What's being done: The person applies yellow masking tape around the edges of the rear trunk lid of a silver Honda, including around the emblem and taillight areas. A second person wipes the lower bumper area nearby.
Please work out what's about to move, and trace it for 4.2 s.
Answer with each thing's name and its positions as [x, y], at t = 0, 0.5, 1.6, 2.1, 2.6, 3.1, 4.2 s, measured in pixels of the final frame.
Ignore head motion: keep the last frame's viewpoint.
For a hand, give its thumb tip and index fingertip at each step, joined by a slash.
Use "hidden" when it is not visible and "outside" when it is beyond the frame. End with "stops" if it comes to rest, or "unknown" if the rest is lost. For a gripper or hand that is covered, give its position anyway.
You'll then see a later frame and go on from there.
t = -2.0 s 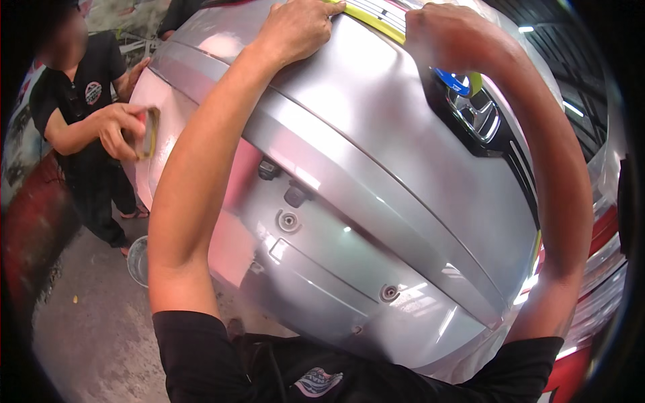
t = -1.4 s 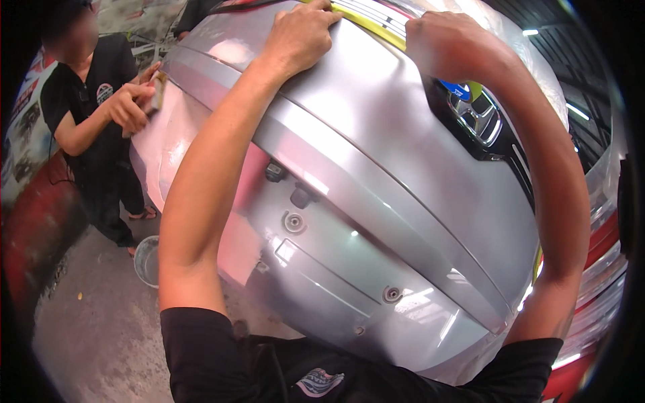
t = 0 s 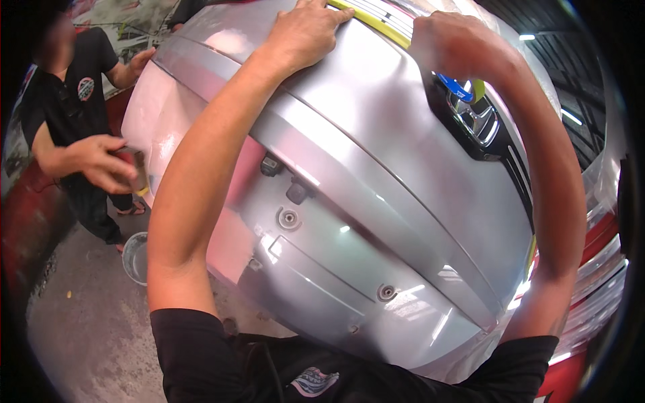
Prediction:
yellow masking tape roll with blue core: [461, 86] [459, 86] [468, 96] [468, 93] [464, 90] [463, 87] [477, 109]
left hand: [332, 24]/[344, 15] [351, 29]/[360, 15] [378, 40]/[379, 28] [389, 50]/[385, 40] [389, 50]/[388, 42] [401, 60]/[402, 56] [397, 50]/[398, 43]
right hand: [433, 47]/[427, 39] [429, 47]/[427, 35] [441, 67]/[443, 69] [444, 64]/[444, 65] [437, 58]/[440, 61] [434, 56]/[437, 57] [448, 70]/[453, 70]

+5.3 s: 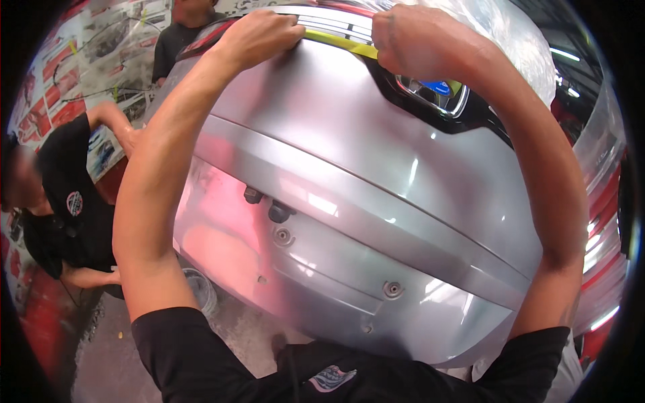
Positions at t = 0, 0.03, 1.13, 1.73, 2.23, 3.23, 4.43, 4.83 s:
yellow masking tape roll with blue core: [438, 84] [437, 84] [436, 84] [445, 77] [447, 78] [445, 81] [461, 103] [453, 100]
left hand: [283, 35]/[280, 33] [278, 35]/[276, 32] [285, 33]/[282, 32] [339, 34]/[340, 32] [342, 44]/[340, 43] [344, 63]/[353, 53] [351, 46]/[354, 42] [346, 62]/[352, 54]
right hand: [394, 51]/[398, 43] [395, 52]/[397, 45] [398, 58]/[403, 63] [403, 44]/[412, 39] [406, 51]/[409, 41] [408, 63]/[413, 56] [461, 106]/[449, 84] [433, 86]/[418, 65]

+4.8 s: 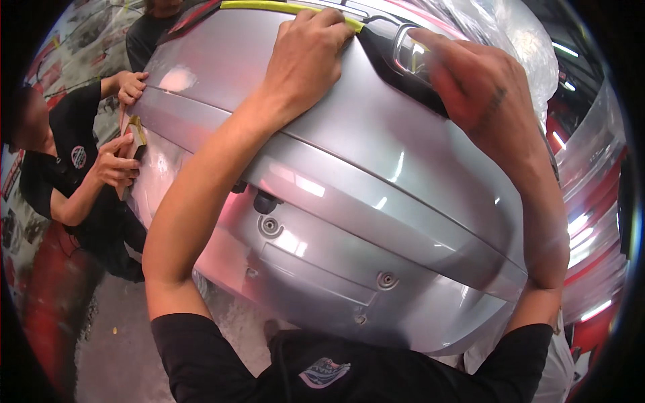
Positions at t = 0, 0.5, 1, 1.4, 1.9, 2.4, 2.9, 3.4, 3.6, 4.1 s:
yellow masking tape roll with blue core: [459, 79] [447, 74] [440, 77] [446, 86] [417, 24] [433, 71] [406, 95] [409, 87] [406, 89] [395, 85]
left hand: [345, 38]/[351, 30] [336, 40]/[340, 31] [340, 43]/[351, 33] [336, 27]/[344, 20] [346, 21]/[341, 18] [344, 23]/[349, 14] [402, 141]/[400, 94] [361, 40]/[369, 45] [364, 45]/[362, 46] [341, 4]/[345, 5]
right hand: [439, 64]/[423, 42] [436, 63]/[418, 38] [432, 71]/[413, 33] [443, 93]/[427, 52] [422, 48]/[396, 23] [426, 79]/[409, 36] [427, 71]/[406, 42] [404, 95]/[399, 47] [405, 101]/[396, 52] [414, 95]/[405, 42]

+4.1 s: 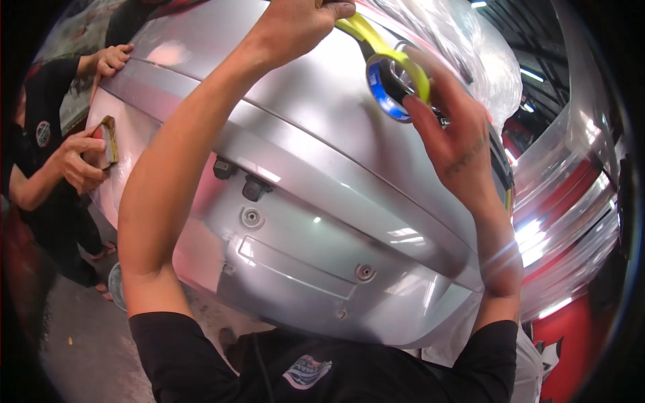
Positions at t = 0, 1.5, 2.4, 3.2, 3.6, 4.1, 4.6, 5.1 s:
yellow masking tape roll with blue core: [397, 87] [404, 107] [408, 116] [416, 124] stops
left hand: [358, 9]/[360, 11] [357, 27]/[352, 30] [358, 26]/[351, 24] [360, 28]/[353, 25] [359, 29]/[354, 29] [352, 29]/[346, 27] [354, 29]/[350, 29] [344, 45]/[361, 40]
right hand: [412, 98]/[414, 53] [396, 80]/[402, 82] [393, 84]/[403, 93] [401, 84]/[414, 94] [402, 86]/[415, 98] [401, 89]/[415, 101] [401, 88]/[405, 86] [402, 83]/[414, 97]

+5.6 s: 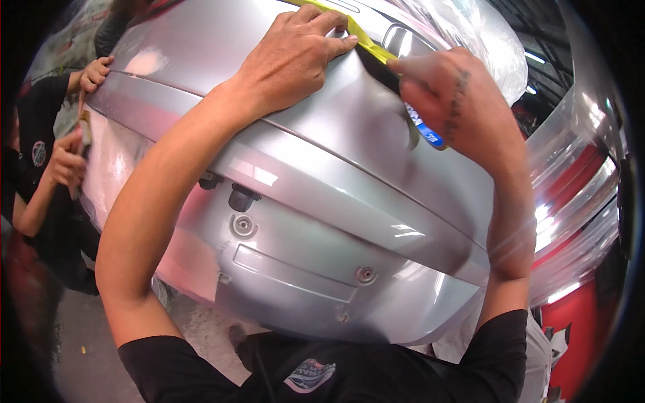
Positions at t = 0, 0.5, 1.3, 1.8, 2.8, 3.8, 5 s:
yellow masking tape roll with blue core: [426, 119] [484, 154] [421, 104] [416, 105] [426, 110] [406, 95] hidden
left hand: [325, 50]/[351, 41] [325, 54]/[354, 27] [331, 57]/[344, 36] [324, 27]/[328, 20] [322, 33]/[333, 29] [364, 46]/[360, 48] [353, 25]/[348, 25]
right hand: [416, 86]/[409, 73] [491, 130]/[469, 94] [426, 104]/[417, 78] [419, 113]/[411, 86] [429, 127]/[424, 94] [411, 111]/[396, 74] [393, 123]/[391, 107]

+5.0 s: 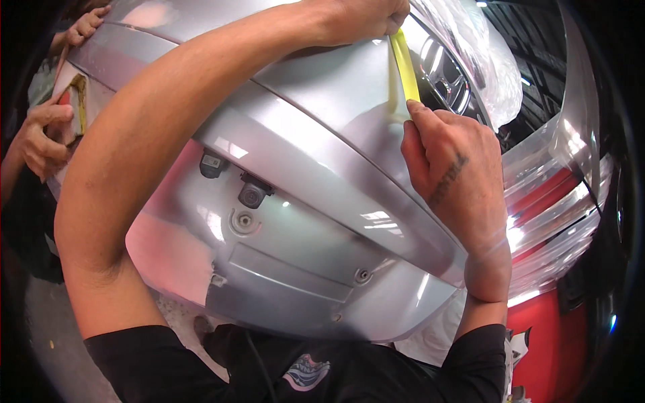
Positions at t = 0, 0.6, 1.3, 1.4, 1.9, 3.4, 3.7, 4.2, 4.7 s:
yellow masking tape roll with blue core: hidden hidden hidden hidden hidden [441, 142] [419, 133] [436, 144] [444, 145]
left hand: [389, 24]/[382, 23] [391, 23]/[382, 21] [376, 30]/[383, 30] [378, 33]/[378, 38] [376, 29]/[374, 33] [397, 44]/[380, 42] [395, 42]/[382, 43] [394, 41]/[381, 43] [399, 59]/[389, 45]
right hand: [419, 131]/[417, 115] [418, 133]/[415, 117] [415, 132]/[415, 116] [418, 134]/[414, 114] [421, 133]/[418, 118] [423, 154]/[421, 119] [404, 156]/[406, 112] [416, 163]/[418, 124] [424, 162]/[421, 123]

